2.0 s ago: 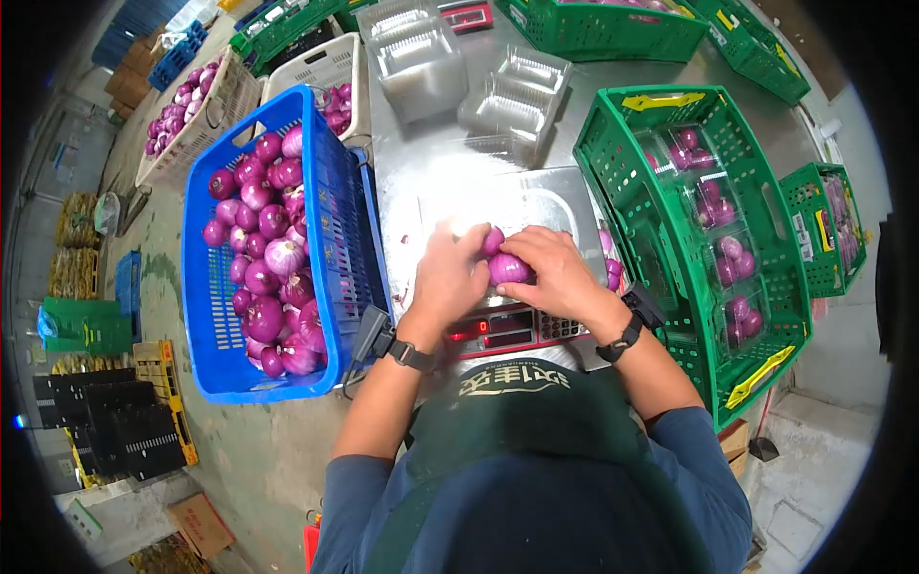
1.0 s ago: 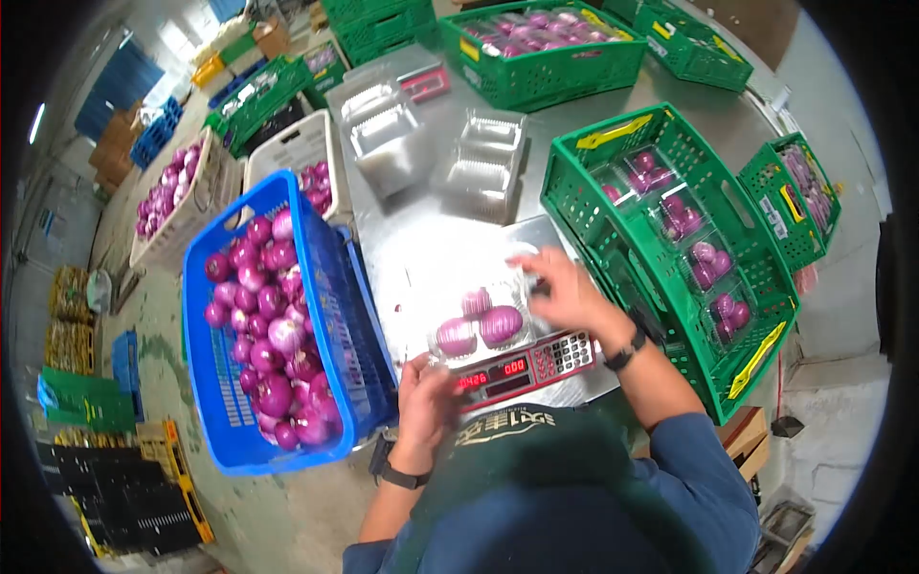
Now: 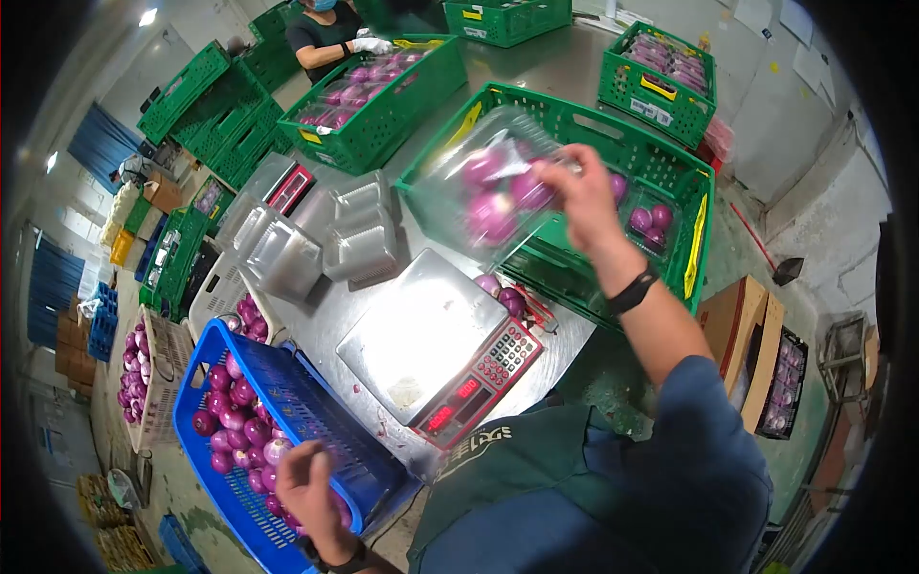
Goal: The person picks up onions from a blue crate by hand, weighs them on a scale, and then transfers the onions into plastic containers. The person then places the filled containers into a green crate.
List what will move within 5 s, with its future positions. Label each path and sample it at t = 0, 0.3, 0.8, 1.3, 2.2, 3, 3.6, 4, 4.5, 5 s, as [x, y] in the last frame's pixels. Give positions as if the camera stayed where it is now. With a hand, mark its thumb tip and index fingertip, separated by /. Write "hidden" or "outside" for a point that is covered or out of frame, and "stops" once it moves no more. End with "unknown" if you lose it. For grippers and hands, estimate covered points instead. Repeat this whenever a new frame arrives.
clear plastic clamshell container: [488, 187] [557, 193] [539, 213] hidden hidden hidden hidden hidden hidden hidden
pale red onion: [491, 217] [556, 214] [530, 232] hidden hidden hidden hidden hidden hidden hidden
oval red onion: [534, 187] [573, 199] [549, 219] hidden hidden hidden hidden hidden hidden hidden
small red onion: [484, 168] [551, 185] [520, 218] hidden hidden hidden hidden hidden hidden hidden
clear plastic clamshell container: hidden hidden hidden hidden [330, 247] [375, 361] stops
pale striped red onion: [277, 451] [277, 451] [277, 451] [277, 451] [251, 460] [321, 444] [392, 363] [409, 343] [408, 342] [404, 357]
round red onion: hidden hidden hidden hidden hidden hidden hidden [223, 445] [264, 481] [385, 396]
left hand: [322, 454]/[312, 447] [283, 486]/[283, 489] [300, 494]/[297, 497] [275, 501]/[270, 503] [257, 464]/[239, 448] [289, 482]/[291, 457] [265, 433]/[244, 436] [235, 457]/[214, 436] [253, 495]/[242, 455] [405, 402]/[374, 386]
right hand: [537, 168]/[555, 152] [569, 173]/[592, 166] [537, 216]/[552, 187] [400, 262]/[393, 248] [350, 266]/[360, 256] [328, 472]/[298, 426] [381, 359]/[382, 347] [401, 328]/[393, 327] [404, 348]/[391, 322] [416, 378]/[384, 335]

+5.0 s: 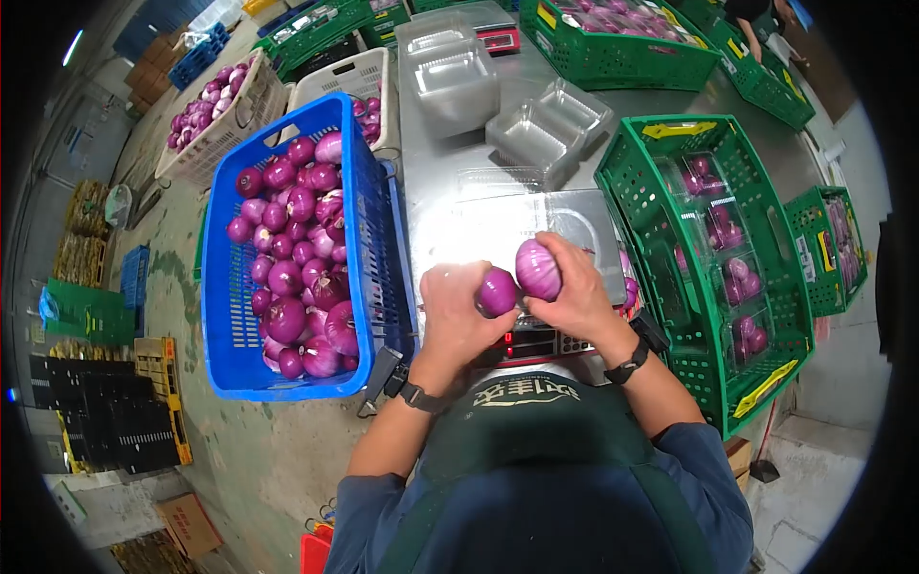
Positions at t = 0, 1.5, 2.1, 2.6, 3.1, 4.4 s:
blue plastic crate: [294, 251] [294, 251] [294, 251] [296, 259] [300, 268] [324, 287]
clear plastic clamshell container: [503, 237] [531, 293] [754, 255] [730, 281] hidden hidden
pale striped red onion: [538, 270] [547, 277] [736, 262] [733, 280] hidden hidden
round red onion: [495, 291] [501, 302] [766, 281] hidden hidden hidden
left hand: [510, 312]/[497, 275] [478, 332]/[469, 331] [385, 324]/[377, 305] [255, 377]/[227, 387] [256, 381]/[223, 378] [249, 376]/[221, 376]
right hand: [536, 297]/[543, 237] [589, 307]/[584, 282] [772, 295]/[784, 277] [731, 303]/[729, 304] [676, 223]/[682, 208] [520, 154]/[531, 145]

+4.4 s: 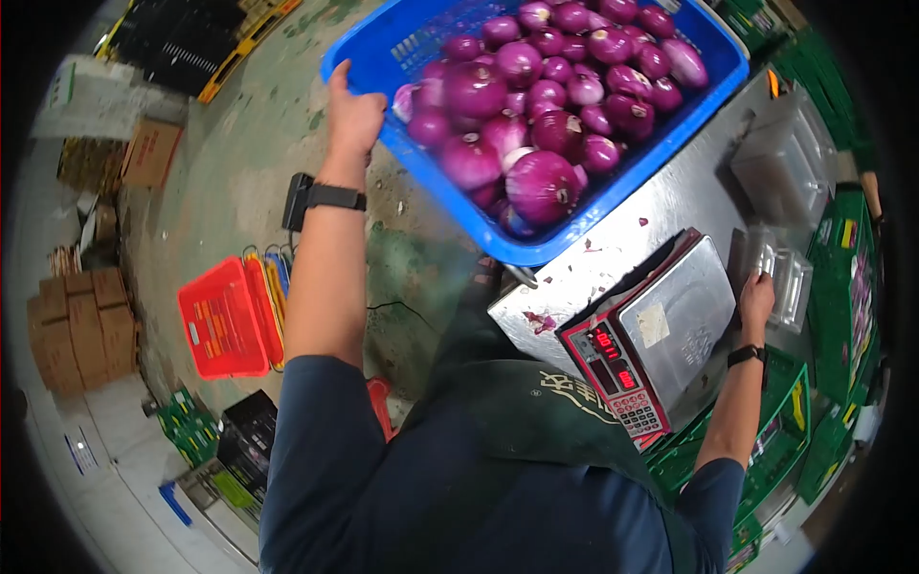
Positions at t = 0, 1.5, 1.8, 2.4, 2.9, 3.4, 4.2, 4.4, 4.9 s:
blue plastic crate: [534, 115] [561, 133] [522, 100] [533, 57] stops
clear plastic clamshell container: hidden hidden hidden [790, 286] [792, 281] [808, 273] [723, 328] stops
large red onion: [474, 89] [520, 117] [469, 87] [446, 63] [446, 63] [448, 67] [665, 247] [696, 365] [696, 341]
left hand: [381, 98]/[346, 66] [433, 174]/[463, 176] [422, 165]/[438, 175] [269, 127]/[277, 129] [271, 18]/[269, 26] [443, 95]/[461, 41] [697, 182]/[709, 221] [678, 330]/[673, 320] [664, 329]/[668, 296]
right hand: [755, 267]/[762, 271] [551, 189]/[582, 179] [492, 152]/[540, 144] [763, 319]/[767, 316] [763, 275]/[761, 282] [740, 320]/[752, 333] [619, 355]/[761, 277] [660, 398]/[747, 351] [676, 362]/[729, 346]

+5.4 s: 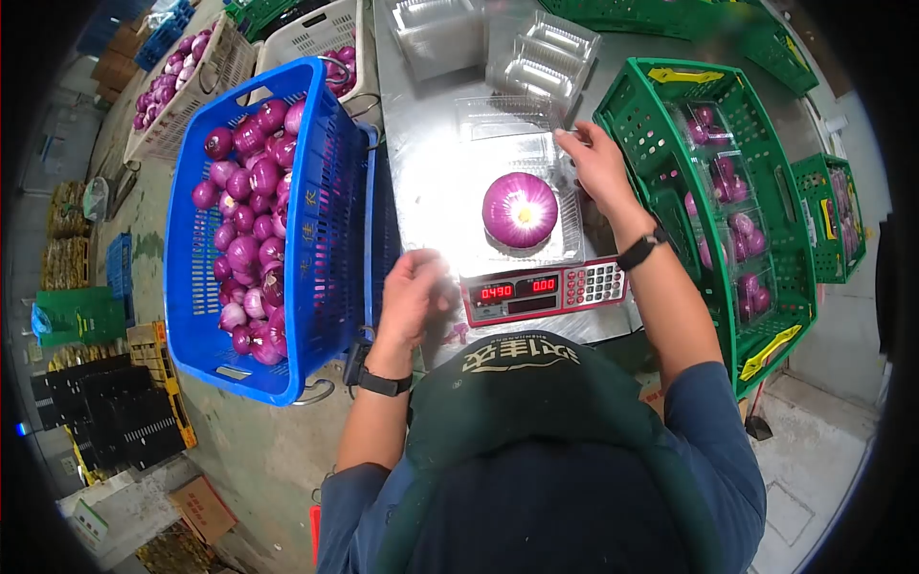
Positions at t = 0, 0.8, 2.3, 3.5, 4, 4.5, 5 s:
blue plastic crate: [258, 232] [258, 232] [285, 207] [240, 246] stops
clear plastic clamshell container: [520, 194] [534, 218] [734, 105] hidden hidden hidden hidden
large red onion: [520, 210] [520, 210] [726, 98] hidden hidden hidden hidden
clear plastic clamshell container: hidden hidden [557, 61] [534, 65] [476, 201] stops
large pale red onion: hidden hidden hidden [265, 340] [202, 319] [356, 259] [268, 284]
left hand: [442, 261]/[440, 256] [481, 277]/[471, 268] [281, 334]/[269, 349] [270, 353]/[257, 328] [203, 325]/[202, 297] [239, 289]/[247, 257] [254, 278]/[296, 243]
right hand: [559, 133]/[577, 124] [610, 264]/[602, 241] [708, 118]/[731, 97] [530, 84]/[547, 86] [456, 274]/[451, 225] [344, 273]/[361, 209] [269, 321]/[246, 237]

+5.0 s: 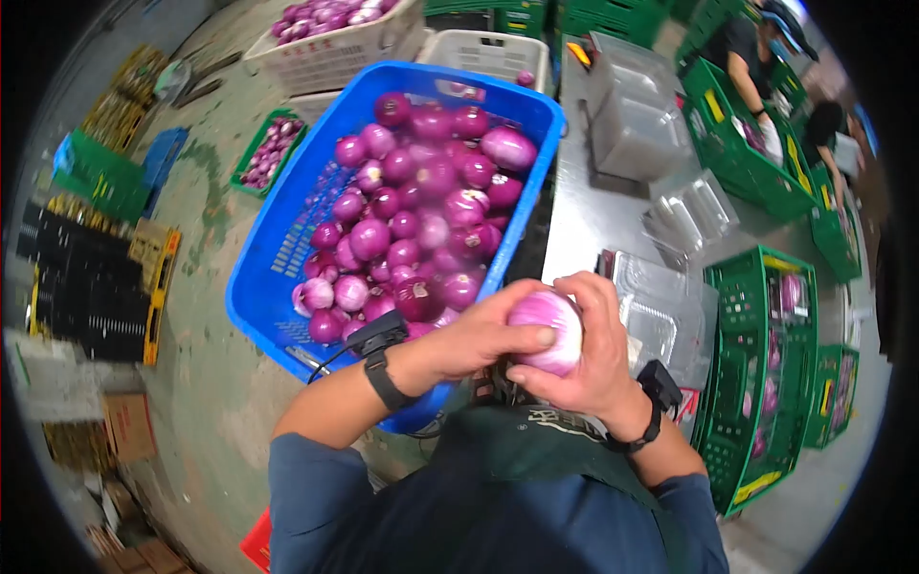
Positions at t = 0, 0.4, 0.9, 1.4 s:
large pale red onion: [544, 333] [528, 329] [523, 364] [606, 342]
left hand: [552, 326]/[561, 300] [511, 322]/[542, 298] [526, 347]/[550, 335] [549, 255]/[537, 241]
right hand: [516, 367]/[561, 281] [528, 365]/[553, 299] [577, 331]/[579, 328] [604, 371]/[623, 297]

